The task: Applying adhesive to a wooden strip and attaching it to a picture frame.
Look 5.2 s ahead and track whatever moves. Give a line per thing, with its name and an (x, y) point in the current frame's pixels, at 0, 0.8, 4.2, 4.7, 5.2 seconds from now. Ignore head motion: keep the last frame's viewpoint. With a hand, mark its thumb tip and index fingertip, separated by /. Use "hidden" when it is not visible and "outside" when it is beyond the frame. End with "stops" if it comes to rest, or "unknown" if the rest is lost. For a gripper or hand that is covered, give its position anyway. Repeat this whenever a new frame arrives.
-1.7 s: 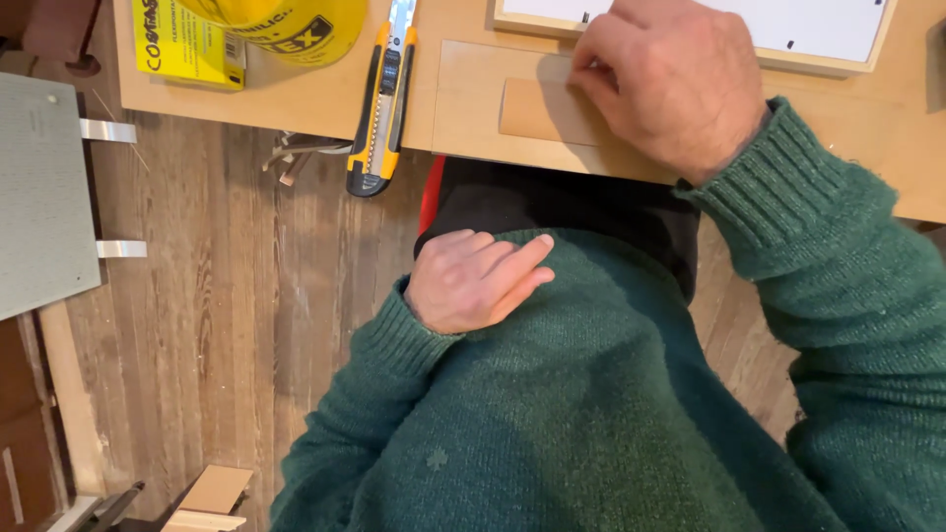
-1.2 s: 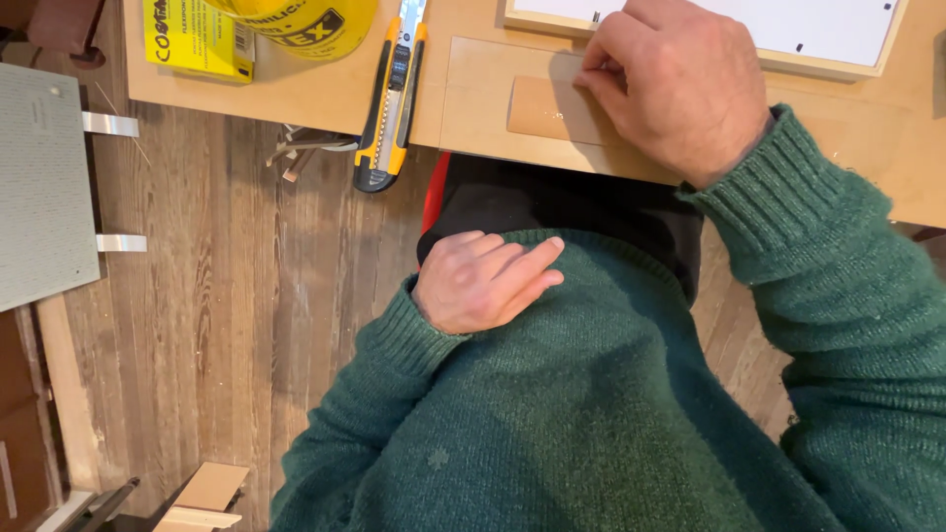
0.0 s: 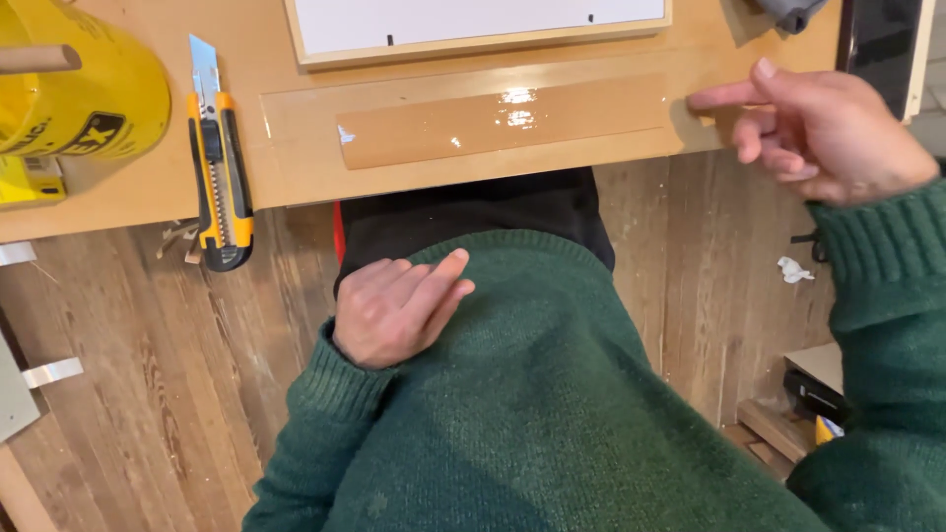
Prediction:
thin brown wooden strip: (500, 121) (500, 121) (492, 3) stops
right hand: (764, 68)/(702, 99) (712, 87)/(670, 106) outside outside outside

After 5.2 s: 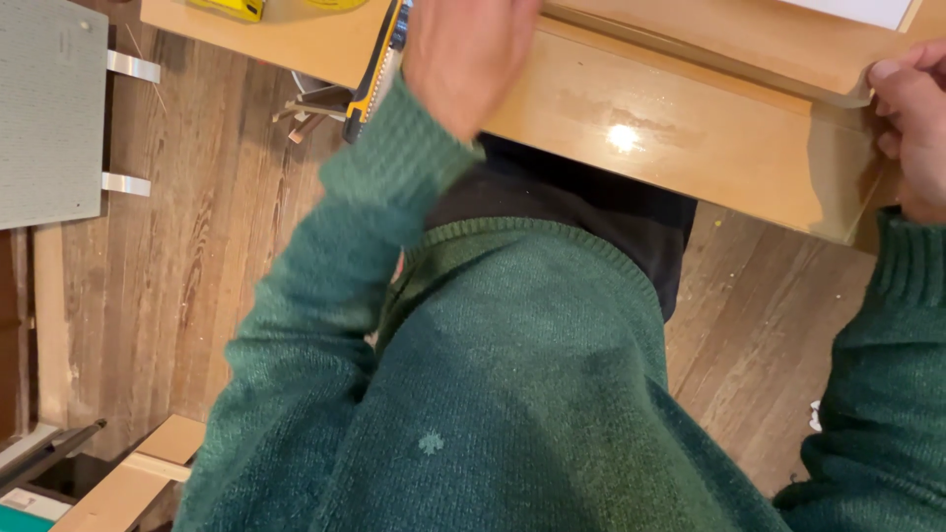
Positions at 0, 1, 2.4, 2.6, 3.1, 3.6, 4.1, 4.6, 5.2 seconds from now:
thin brown wooden strip: (698, 33) (696, 17) (709, 4) outside (723, 2) (753, 1) (753, 6) (756, 16) (743, 10)
right hand: (887, 79)/(896, 90) (901, 69)/(900, 85) (910, 66)/(910, 79) (912, 64)/(920, 69) (904, 65)/(913, 74) (909, 66)/(907, 72) (886, 78)/(883, 93) (871, 81)/(862, 99) (913, 88)/(889, 102)

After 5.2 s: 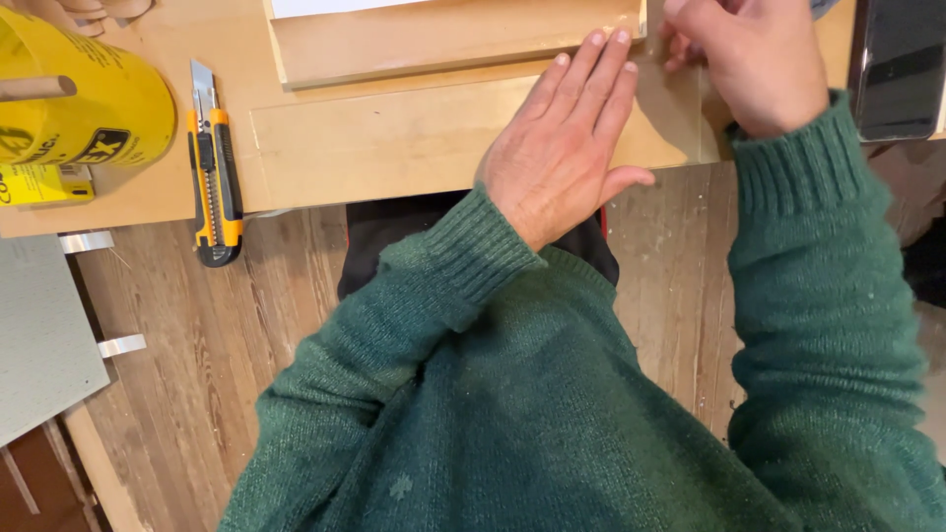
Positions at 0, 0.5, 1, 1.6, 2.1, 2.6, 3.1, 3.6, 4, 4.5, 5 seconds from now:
grey cloth: (822, 6) (822, 6) (822, 6) (822, 6) (771, 42) (723, 76) (585, 194) (575, 221) (549, 228) (536, 183) (607, 176)
left hand: (656, 179)/(621, 59) (675, 182)/(634, 58) (510, 159)/(428, 56) (420, 224)/(319, 145) (455, 265)/(380, 171) (554, 207)/(481, 82) (540, 160)/(558, 139) (517, 197)/(558, 143) (505, 191)/(543, 197) (533, 211)/(503, 188) (606, 286)/(627, 238)
right hand: (676, 3)/(667, 22) (781, 9)/(786, 22) (686, 38)/(694, 15) (691, 5)/outside unknown

